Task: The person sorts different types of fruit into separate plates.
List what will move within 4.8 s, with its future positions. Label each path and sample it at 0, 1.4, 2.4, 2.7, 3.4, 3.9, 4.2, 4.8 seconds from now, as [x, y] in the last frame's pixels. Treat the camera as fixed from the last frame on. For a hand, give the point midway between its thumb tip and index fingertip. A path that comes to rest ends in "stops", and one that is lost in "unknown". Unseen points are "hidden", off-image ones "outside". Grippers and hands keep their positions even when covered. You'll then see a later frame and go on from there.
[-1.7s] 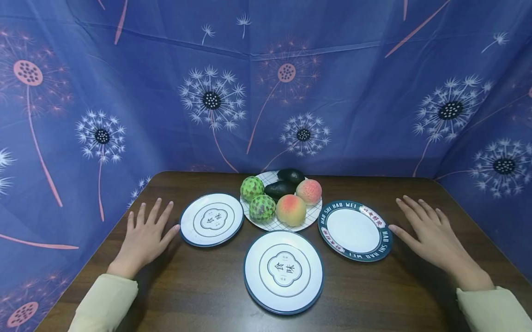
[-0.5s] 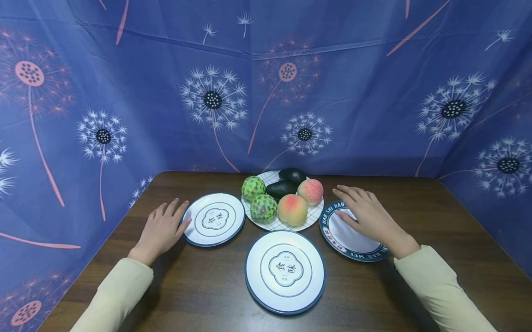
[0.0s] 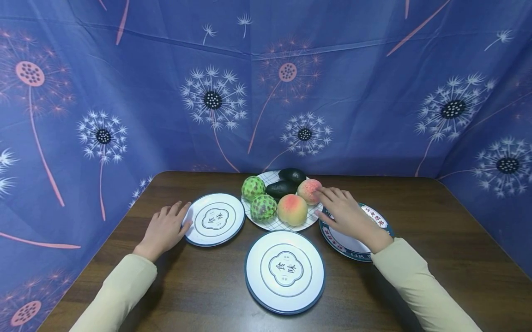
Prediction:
large yellow-pink peach: [293, 210] [290, 211] [290, 210] [290, 209] [288, 200] [277, 194] [265, 192] [243, 197]
right hand: [321, 205] [292, 210] [292, 213] [291, 212] [291, 202] [278, 196] [268, 194] [246, 200]

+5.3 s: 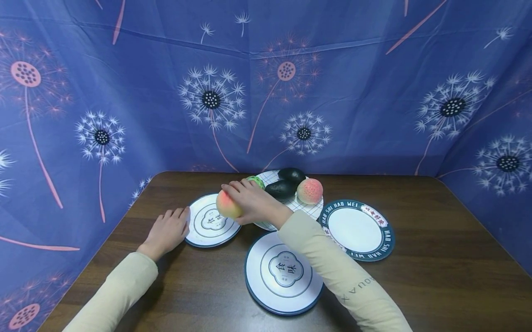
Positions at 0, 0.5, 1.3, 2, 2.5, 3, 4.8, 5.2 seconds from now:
large yellow-pink peach: [230, 204] [220, 210] [209, 218] stops
right hand: [232, 205] [223, 211] [211, 221] [208, 223] [207, 223] [209, 221] [260, 183] [279, 180]

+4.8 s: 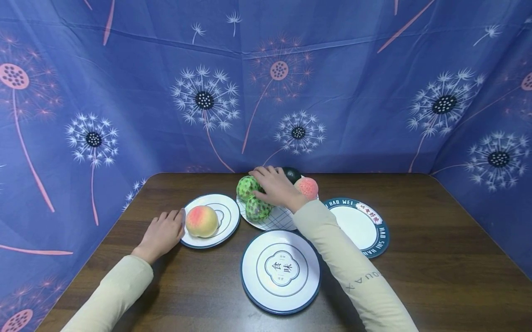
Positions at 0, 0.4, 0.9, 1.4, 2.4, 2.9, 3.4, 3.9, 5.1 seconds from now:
small pink peach: [307, 188] [307, 188] [305, 189] [303, 190] [303, 190] [303, 189] [303, 190] [303, 186] [281, 180]
right hand: [255, 183] [274, 180] [293, 182] [302, 186] [306, 189] [306, 189] [306, 190] [306, 187] [284, 180]

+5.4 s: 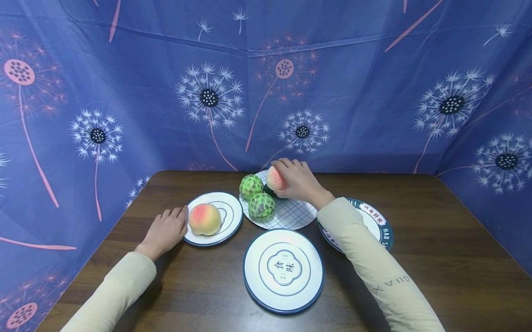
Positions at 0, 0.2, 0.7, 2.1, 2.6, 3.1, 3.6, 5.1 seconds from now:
small pink peach: [278, 178] [269, 178] [248, 184] [232, 204] [230, 205] [228, 206] stops
right hand: [278, 178] [269, 179] [249, 185] [231, 205] [229, 207] stops

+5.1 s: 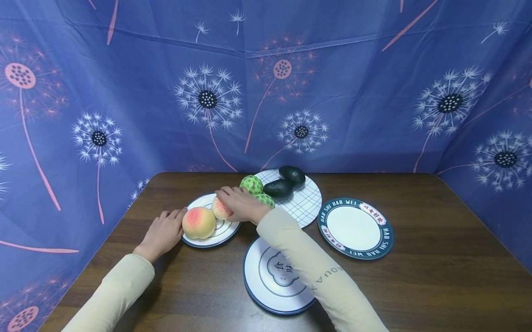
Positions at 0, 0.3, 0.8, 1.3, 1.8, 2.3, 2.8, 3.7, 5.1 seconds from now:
left hand: [187, 217] [187, 218] [184, 210] [184, 199] [200, 197] [224, 208] [240, 220] [261, 241] [262, 248]
right hand: [224, 206] [228, 205] [243, 195] [263, 185] [278, 183] [284, 187] stops

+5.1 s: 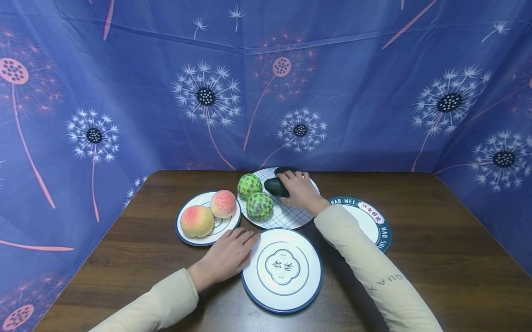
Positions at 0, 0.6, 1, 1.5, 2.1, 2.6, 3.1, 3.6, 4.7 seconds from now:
dark green avocado: [278, 187] [281, 190] [283, 195] [283, 207] [280, 227] [277, 238] [273, 246] [270, 246] [268, 245]
right hand: [283, 187] [287, 190] [289, 196] [290, 208] [287, 228] [285, 241] [280, 247] stops

